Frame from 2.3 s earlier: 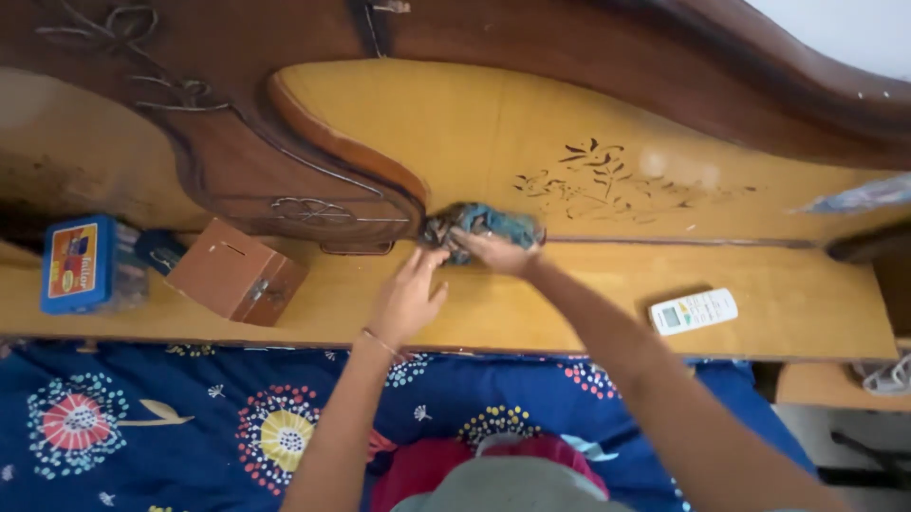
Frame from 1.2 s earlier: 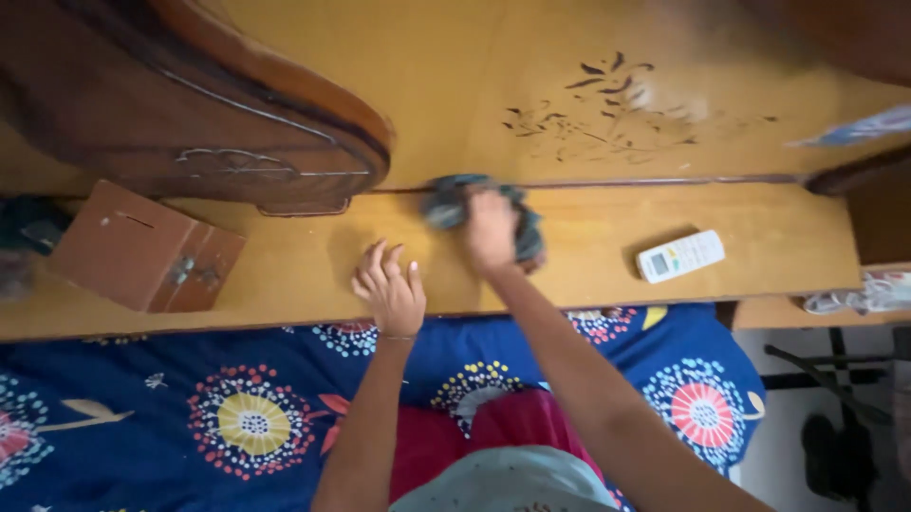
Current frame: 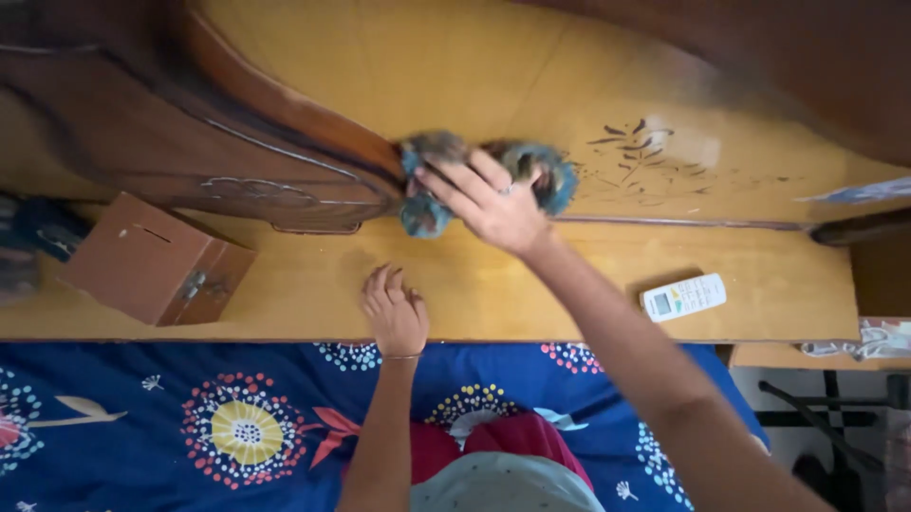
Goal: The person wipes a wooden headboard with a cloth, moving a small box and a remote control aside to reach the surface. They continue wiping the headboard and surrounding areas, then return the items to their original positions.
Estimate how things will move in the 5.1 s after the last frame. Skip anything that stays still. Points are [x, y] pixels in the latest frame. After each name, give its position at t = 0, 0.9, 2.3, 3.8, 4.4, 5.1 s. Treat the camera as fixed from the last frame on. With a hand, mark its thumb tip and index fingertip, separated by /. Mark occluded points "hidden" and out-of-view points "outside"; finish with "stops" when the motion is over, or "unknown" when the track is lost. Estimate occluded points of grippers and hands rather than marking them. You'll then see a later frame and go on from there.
teal and brown patterned cloth: [481, 179] [468, 203] [483, 201] [667, 200] [463, 217] [497, 139]
right hand: [457, 197]/[425, 169] [454, 217]/[412, 198] [466, 219]/[445, 207] [676, 193]/[738, 192] [441, 228]/[431, 214] [498, 102]/[535, 82]

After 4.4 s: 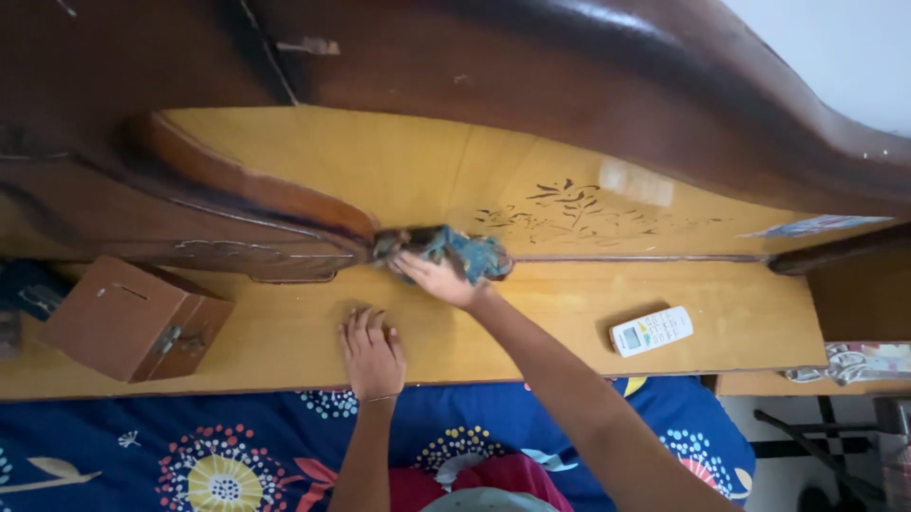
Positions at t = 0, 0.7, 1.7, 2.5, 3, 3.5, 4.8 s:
teal and brown patterned cloth: [444, 253] [465, 187] [358, 285] [566, 273] [430, 320] [478, 337] [461, 340]
left hand: [393, 332]/[378, 311] [392, 333]/[378, 315] [394, 333]/[369, 313] [392, 333]/[374, 311] [390, 328]/[372, 307] [607, 351]/[604, 295] [462, 374]/[465, 348]
right hand: [424, 266]/[413, 253] [463, 155]/[496, 134] [354, 283]/[351, 269] [568, 271]/[568, 265] [419, 337]/[426, 312] [481, 350]/[492, 333] [428, 394]/[443, 352]

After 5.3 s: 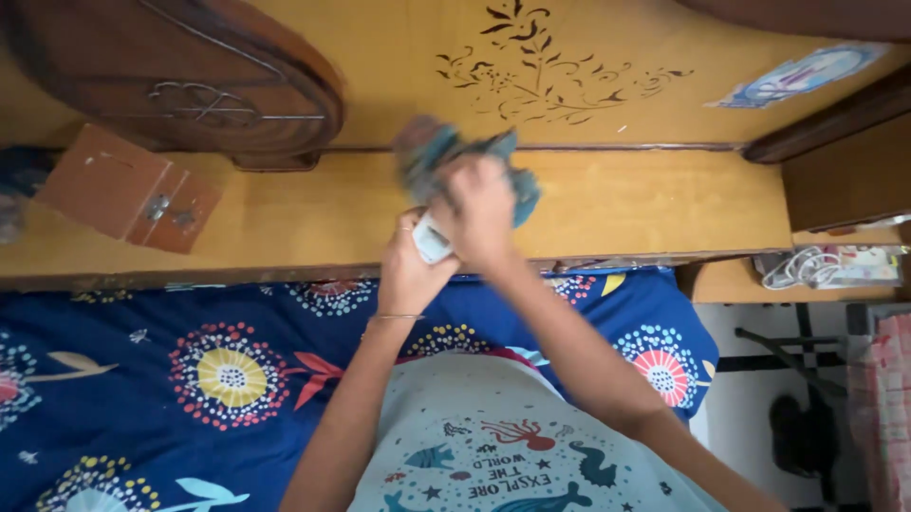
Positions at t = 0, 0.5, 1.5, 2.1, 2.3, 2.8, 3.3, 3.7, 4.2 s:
teal and brown patterned cloth: [467, 171] [491, 167] [495, 193] [348, 199] [371, 231] [167, 3] [280, 158] outside [237, 137]
white remote control: [438, 232] [439, 228] [348, 241] [255, 212] [253, 215] [214, 214] [153, 225] stops
left hand: [454, 253]/[428, 208] [446, 267]/[420, 239] [351, 280]/[324, 255] [221, 220]/[227, 194] [217, 219]/[221, 202] [209, 232]/[175, 193] [261, 245]/[208, 185] [122, 217]/outside [203, 233]/[115, 174]
right hand: [435, 201]/[441, 179] [500, 138]/[515, 129] [480, 206]/[496, 167] [328, 227]/[314, 200] [357, 245]/[339, 221] [202, 47]/outside [285, 174]/[259, 161] [54, 106]/outside [256, 160]/[210, 145]

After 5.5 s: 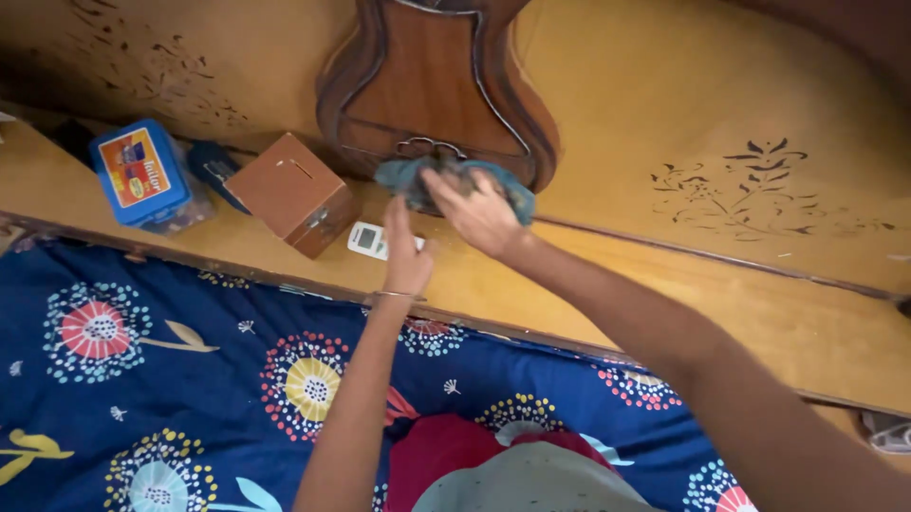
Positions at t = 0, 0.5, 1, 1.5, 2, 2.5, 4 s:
teal and brown patterned cloth: [455, 188] [458, 175] [486, 193] [489, 204] [451, 143] [427, 71] outside
left hand: [430, 240]/[401, 195] [431, 228]/[409, 177] [463, 211]/[434, 166] [451, 235]/[446, 186] [465, 170]/[440, 144] [453, 115]/[416, 66] [434, 57]/outside
right hand: [447, 210]/[429, 183] [442, 208]/[431, 160] [481, 222]/[493, 179] [473, 224]/[460, 197] [438, 172]/[427, 145] [410, 112]/[385, 69] [381, 48]/outside

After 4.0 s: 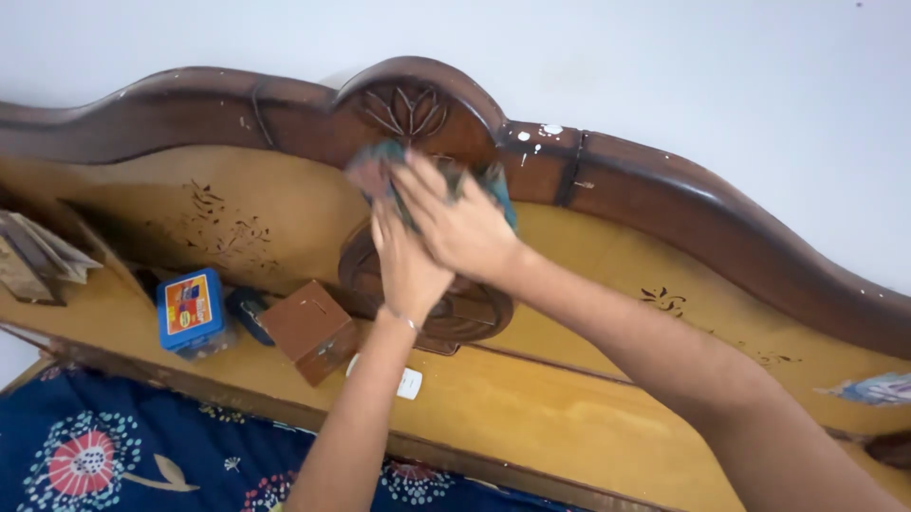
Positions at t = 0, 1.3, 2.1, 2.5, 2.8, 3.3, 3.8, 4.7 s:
teal and brown patterned cloth: [430, 185] [503, 275] [497, 377] [514, 380] [679, 437] [618, 448] [533, 406] [483, 371]
left hand: [459, 229]/[405, 181] [508, 316]/[479, 272] [490, 402]/[474, 372] [510, 399]/[490, 371] [656, 464]/[646, 410] [605, 481]/[597, 448] [542, 444]/[519, 402] [484, 387]/[463, 364]
right hand: [424, 226]/[400, 183] [490, 303]/[475, 270] [494, 386]/[497, 348] [515, 398]/[515, 362] [691, 451]/[701, 420] [592, 449]/[617, 431] [528, 410]/[532, 385] [486, 358]/[487, 350]

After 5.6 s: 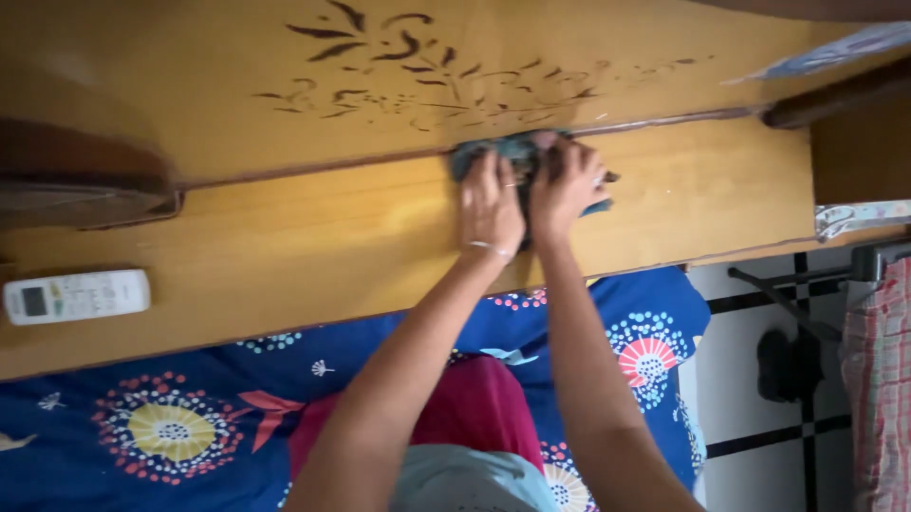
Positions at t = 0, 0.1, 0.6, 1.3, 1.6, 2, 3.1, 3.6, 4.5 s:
teal and brown patterned cloth: [530, 174] [588, 167] [751, 142] [607, 165] [475, 187] [356, 199] [352, 275] [596, 205] [394, 282]
left hand: [503, 176]/[491, 153] [560, 181]/[555, 149] [723, 150]/[728, 114] [583, 188]/[577, 152] [466, 210]/[449, 182] [353, 220]/[321, 200] [370, 318]/[336, 290] [577, 232]/[572, 195] [399, 323]/[374, 287]
right hand: [547, 159]/[556, 144] [599, 152]/[616, 135] [771, 123]/[797, 108] [610, 153]/[624, 138] [473, 175]/[476, 160] [349, 187]/[342, 176] [324, 298]/[317, 267] [589, 203]/[594, 177] [384, 292]/[371, 269]

